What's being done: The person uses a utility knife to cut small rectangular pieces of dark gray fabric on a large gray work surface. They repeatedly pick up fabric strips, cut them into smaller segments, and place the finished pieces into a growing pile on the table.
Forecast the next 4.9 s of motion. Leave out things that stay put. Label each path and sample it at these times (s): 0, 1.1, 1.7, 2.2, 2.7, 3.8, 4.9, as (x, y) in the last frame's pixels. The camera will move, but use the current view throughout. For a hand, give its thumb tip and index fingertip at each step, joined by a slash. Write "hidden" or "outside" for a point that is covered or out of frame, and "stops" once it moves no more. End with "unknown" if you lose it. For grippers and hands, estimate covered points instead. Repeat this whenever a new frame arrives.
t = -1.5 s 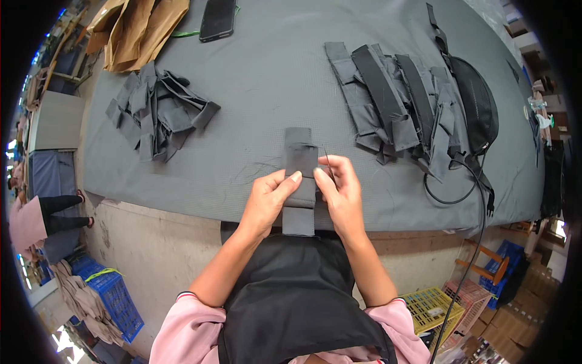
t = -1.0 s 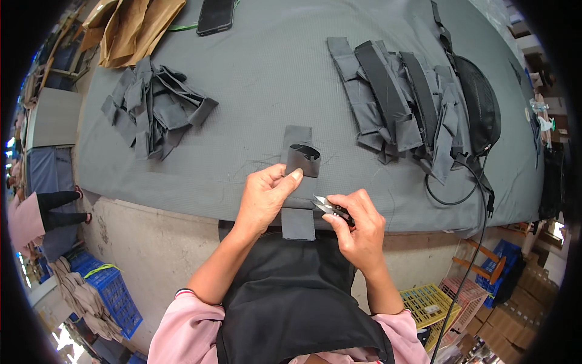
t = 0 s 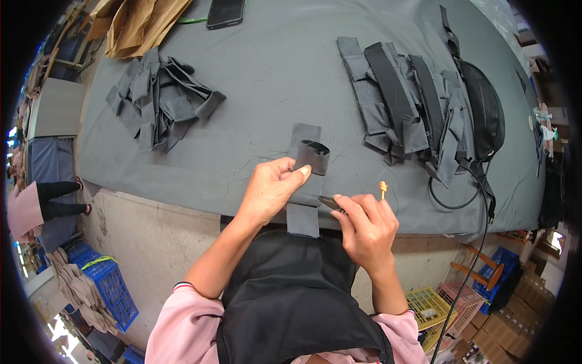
gray fabric strip with loops: (306, 180) (305, 180) (218, 119) (186, 91) stops
gray fabric strip with black backing: (396, 96) (396, 96) (396, 96) (391, 93) (320, 144) (302, 193) (296, 218)
black thread snips: (336, 205) (339, 205) (387, 186) (402, 120) (356, 181) (336, 170) (339, 219)
left hand: (306, 169)/(299, 183) (305, 165)/(298, 179) (182, 127)/(213, 139) (233, 123)/(236, 107) (301, 138)/(329, 131) (292, 159)/(301, 169) (307, 173)/(308, 197)
right hand: (337, 211)/(341, 198) (333, 208)/(335, 195) (377, 185)/(381, 166) (393, 123)/(409, 119) (340, 175)/(333, 176) (326, 192)/(322, 172) (334, 236)/(332, 214)

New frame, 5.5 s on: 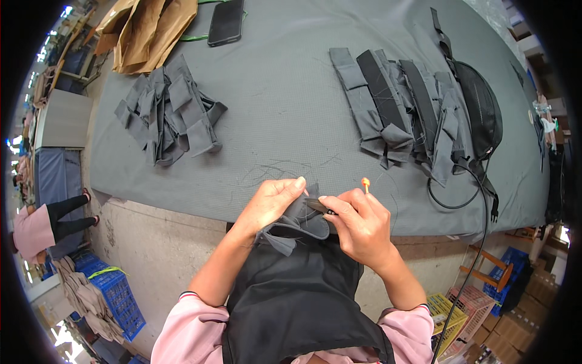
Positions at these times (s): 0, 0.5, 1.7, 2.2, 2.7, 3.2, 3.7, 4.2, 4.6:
gray fabric strip with black backing: (296, 221) (290, 225) (309, 205) (309, 183) (302, 170) (312, 177) (309, 168) stops
black thread snips: (324, 208) (316, 220) (323, 240) (340, 196) (324, 214) (326, 216) (331, 215) (323, 211) (323, 210)
left hand: (302, 177)/(305, 201) (303, 188)/(301, 210) (307, 191)/(311, 187) (312, 221)/(299, 181) (308, 209)/(281, 162) (306, 217)/(295, 168) (306, 211)/(287, 161) (305, 209)/(281, 160) (303, 210)/(282, 161)
right hand: (328, 215)/(327, 199) (333, 225)/(325, 214) (312, 237)/(310, 221) (319, 198)/(321, 186) (329, 222)/(329, 206) (342, 219)/(334, 211) (335, 224)/(339, 208) (326, 219)/(329, 204) (328, 217)/(328, 203)

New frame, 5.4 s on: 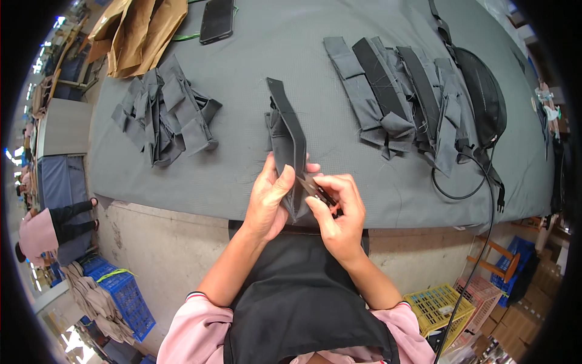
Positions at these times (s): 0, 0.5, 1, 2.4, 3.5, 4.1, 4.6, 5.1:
gray fabric strip with black backing: (289, 150) (287, 150) (286, 150) (287, 159) (293, 164) (306, 178) (306, 178) (301, 174)
black thread snips: (319, 193) (320, 212) (312, 216) (320, 206) (335, 204) (299, 211) (312, 213) (324, 212)
left hand: (288, 164)/(299, 150) (276, 153)/(294, 137) (275, 156)/(294, 138) (278, 179)/(301, 160) (276, 177)/(295, 164) (286, 194)/(314, 185) (293, 195)/(322, 188) (285, 182)/(300, 179)
right hand: (309, 196)/(319, 178) (311, 218)/(317, 201) (310, 218)/(311, 205) (324, 210)/(326, 198) (325, 205)/(330, 194) (298, 214)/(299, 200) (304, 215)/(307, 203) (309, 214)/(317, 197)

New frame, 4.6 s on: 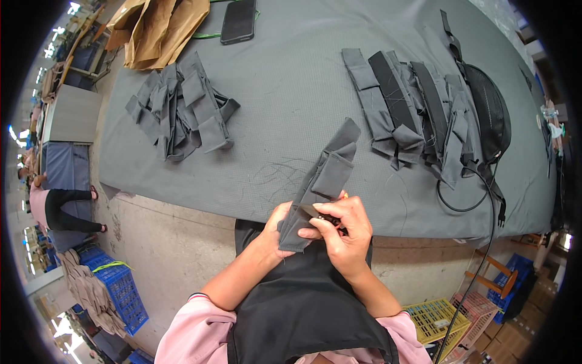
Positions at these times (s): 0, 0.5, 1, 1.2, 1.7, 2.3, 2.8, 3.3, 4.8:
gray fabric strip with black backing: (317, 185) (313, 180) (308, 187) (314, 193) (314, 196) (310, 201) (313, 203) (316, 204) (302, 235)
black thread snips: (323, 217) (335, 217) (359, 210) (355, 191) (350, 195) (346, 198) (339, 193) (344, 197) (359, 200)
left hand: (304, 200)/(332, 195) (297, 187)/(312, 185) (304, 178)/(318, 179) (309, 182)/(318, 187) (309, 186)/(319, 191) (307, 194)/(314, 195) (313, 198)/(320, 197) (315, 201)/(321, 198) (321, 210)/(335, 205)
right hand: (315, 220)/(319, 208) (320, 219)/(329, 203) (349, 216)/(360, 195) (352, 197)/(359, 180) (347, 200)/(353, 183) (348, 205)/(352, 191) (337, 200)/(341, 182) (340, 202)/(345, 189) (366, 209)/(362, 195)

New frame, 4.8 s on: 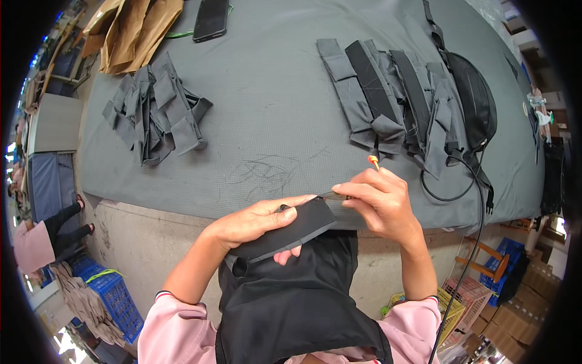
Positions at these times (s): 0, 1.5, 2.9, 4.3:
gray fabric strip with black backing: (282, 234) (287, 171) (276, 168) (300, 158)
black thread snips: (338, 195) (340, 181) (355, 185) (316, 182)
left hand: (298, 208)/(315, 201) (301, 190)/(310, 162) (300, 183)/(306, 162) (311, 183)/(313, 156)
right hand: (347, 204)/(341, 190) (340, 188)/(342, 172) (345, 186)/(351, 173) (312, 181)/(309, 162)

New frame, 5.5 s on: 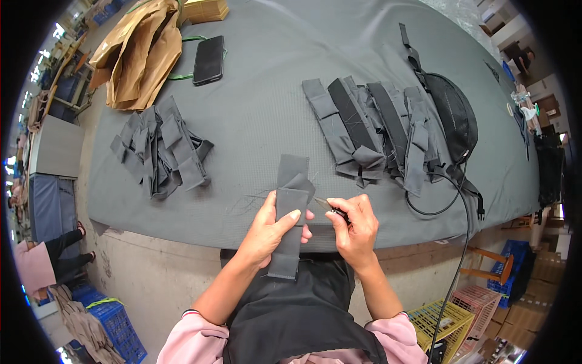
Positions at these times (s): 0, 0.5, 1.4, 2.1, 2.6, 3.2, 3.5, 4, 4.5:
gray fabric strip with black backing: (290, 215) (294, 216) (299, 225) (301, 228) (304, 220) (302, 216) (298, 219) (294, 209) (294, 207)
black thread snips: (335, 210) (323, 208) (322, 211) (322, 212) (344, 218) (316, 239) (313, 210) (328, 231) (345, 219)
left hand: (300, 211)/(298, 195) (305, 215)/(302, 196) (308, 228)/(300, 199) (308, 234)/(304, 203) (305, 231)/(302, 197) (305, 220)/(296, 210) (303, 224)/(301, 212) (293, 209)/(297, 199) (292, 212)/(296, 205)
right hand: (328, 212)/(332, 203) (321, 212)/(324, 200) (326, 216)/(327, 204) (328, 218)/(329, 206) (333, 221)/(338, 207) (310, 235)/(313, 227) (308, 211)/(305, 199) (322, 236)/(330, 224) (336, 220)/(344, 210)

